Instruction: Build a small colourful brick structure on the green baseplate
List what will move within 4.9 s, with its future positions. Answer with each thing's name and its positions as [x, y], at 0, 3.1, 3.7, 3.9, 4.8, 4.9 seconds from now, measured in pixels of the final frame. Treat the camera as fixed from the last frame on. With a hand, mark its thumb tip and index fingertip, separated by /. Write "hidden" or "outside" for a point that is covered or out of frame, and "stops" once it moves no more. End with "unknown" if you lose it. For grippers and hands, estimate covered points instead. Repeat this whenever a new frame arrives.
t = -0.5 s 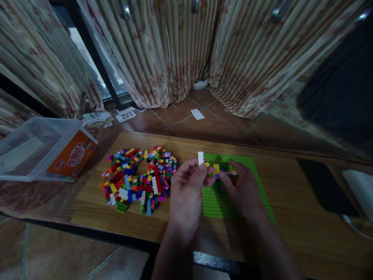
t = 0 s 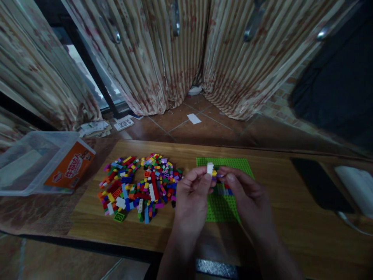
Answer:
short red brick: hidden hidden [199, 186] [210, 183] [234, 181] [232, 181]
small dark blue brick: hidden hidden [193, 183] [204, 183] [189, 188] [189, 188]
left hand: [215, 174]/[216, 171] [159, 211]/[185, 184] [196, 187]/[204, 183] [206, 188]/[212, 182] [191, 189]/[196, 192] [190, 189]/[195, 191]
right hand: [226, 176]/[220, 169] [122, 185]/[120, 187] [199, 191]/[197, 183] [207, 190]/[207, 179] [236, 184]/[233, 179] [232, 184]/[228, 181]

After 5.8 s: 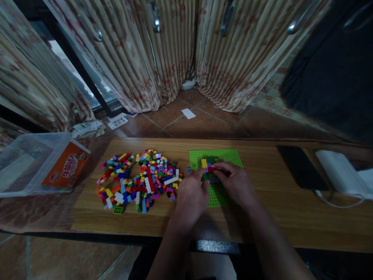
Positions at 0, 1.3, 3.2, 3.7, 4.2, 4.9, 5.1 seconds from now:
long narrow white brick: [147, 184] [147, 184] [147, 188] [147, 183] [159, 178] [183, 167] [179, 169]
long narrow red brick: [151, 180] [151, 180] [151, 180] [149, 177] [159, 174] [179, 167] [174, 166]
left hand: [205, 181]/[207, 172] [206, 167]/[202, 166] unknown
right hand: [216, 170]/[212, 167] [216, 167]/[212, 172] [148, 196]/[145, 190] [148, 192]/[148, 188] unknown

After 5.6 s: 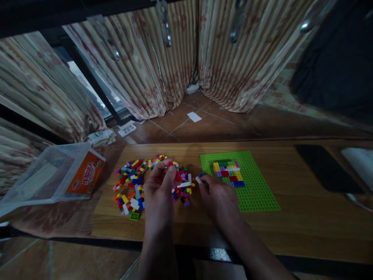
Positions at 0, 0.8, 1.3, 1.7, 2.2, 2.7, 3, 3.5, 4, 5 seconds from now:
long narrow white brick: [199, 180] [193, 192] stops
long narrow red brick: [173, 167] [194, 177] [238, 173] [235, 176] [233, 175] stops
left hand: [177, 167]/[174, 163] [196, 176]/[195, 168] [204, 176]/[204, 171] [206, 179]/[206, 173] [208, 180]/[208, 174] [207, 180]/[207, 172] [206, 180]/[206, 171] [206, 181]/[207, 172] [204, 181]/[207, 173] [208, 184]/[210, 177]
right hand: [203, 183]/[200, 182] [202, 182]/[195, 179] [243, 176]/[242, 173] [232, 179]/[231, 177] [232, 176]/[232, 176] [230, 177]/[232, 177] [231, 177]/[231, 177] [230, 177]/[232, 179] stops

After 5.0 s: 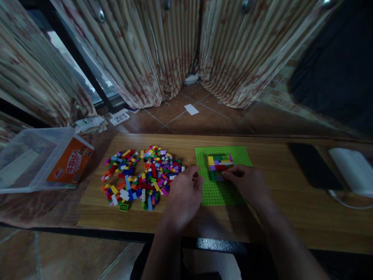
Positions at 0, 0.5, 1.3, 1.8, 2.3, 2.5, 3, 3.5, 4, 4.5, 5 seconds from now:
small light blue square brick: [196, 168] [196, 168] [196, 168] [186, 175] [186, 172] [188, 170] [235, 155] [230, 167] [227, 166] stops
left hand: [201, 177]/[204, 170] [196, 169]/[197, 164] [153, 157]/[154, 153] [142, 159]/[143, 156] [147, 157]/[148, 155] [150, 157]/[150, 155] [164, 156]/[163, 155] [172, 157]/[169, 153] [175, 159]/[172, 155] [176, 159]/[174, 155] [179, 160]/[177, 155]
right hand: [222, 171]/[224, 175] [229, 163]/[231, 172] [197, 176]/[192, 166] [190, 179]/[183, 173] [187, 175]/[181, 169] [191, 171]/[184, 166] [233, 156]/[232, 152] [232, 166]/[228, 165] [229, 165]/[227, 165] [228, 165]/[227, 165] [235, 158]/[235, 161]

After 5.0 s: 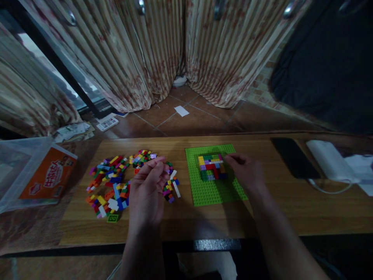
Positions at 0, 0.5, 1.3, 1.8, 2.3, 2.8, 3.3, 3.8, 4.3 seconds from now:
left hand: [167, 164]/[165, 159] [163, 163]/[162, 160] [167, 162]/[167, 160] [167, 163]/[167, 160] [168, 163]/[169, 160] [156, 162]/[157, 159] [130, 164]/[131, 162] [122, 165]/[123, 162] [119, 166]/[120, 163]
right hand: [223, 157]/[224, 160] [213, 161]/[224, 154] [224, 157]/[223, 157] [215, 162]/[221, 157] [213, 170]/[220, 157] [218, 163]/[222, 156] [182, 189]/[181, 181] [178, 195]/[175, 187] [180, 185]/[178, 181]

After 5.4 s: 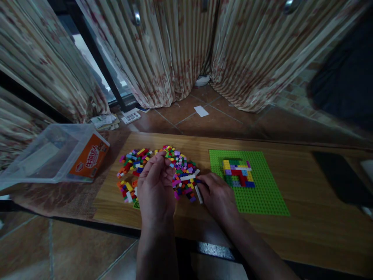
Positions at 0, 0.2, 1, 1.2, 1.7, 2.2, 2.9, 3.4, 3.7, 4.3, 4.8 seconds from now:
small dark blue brick: [196, 181] [197, 182] [254, 169] [252, 170] [248, 171] [252, 171] [249, 171] stops
left hand: [164, 155]/[163, 153] [165, 155]/[164, 154] [177, 156]/[177, 155] [179, 156]/[178, 155] [180, 156]/[180, 154] [182, 157]/[181, 154] [183, 157]/[182, 154] [184, 157]/[183, 156] [173, 156]/[172, 154] [163, 157]/[164, 156] [165, 158]/[166, 156]
right hand: [200, 183]/[196, 181] [200, 183]/[197, 183] [256, 172]/[252, 171] [254, 171]/[250, 171] [247, 171]/[247, 172] [255, 170]/[253, 170] [251, 171]/[251, 174] [250, 170]/[249, 174] [256, 169]/[256, 172] [194, 202]/[190, 197] [194, 198]/[195, 196]

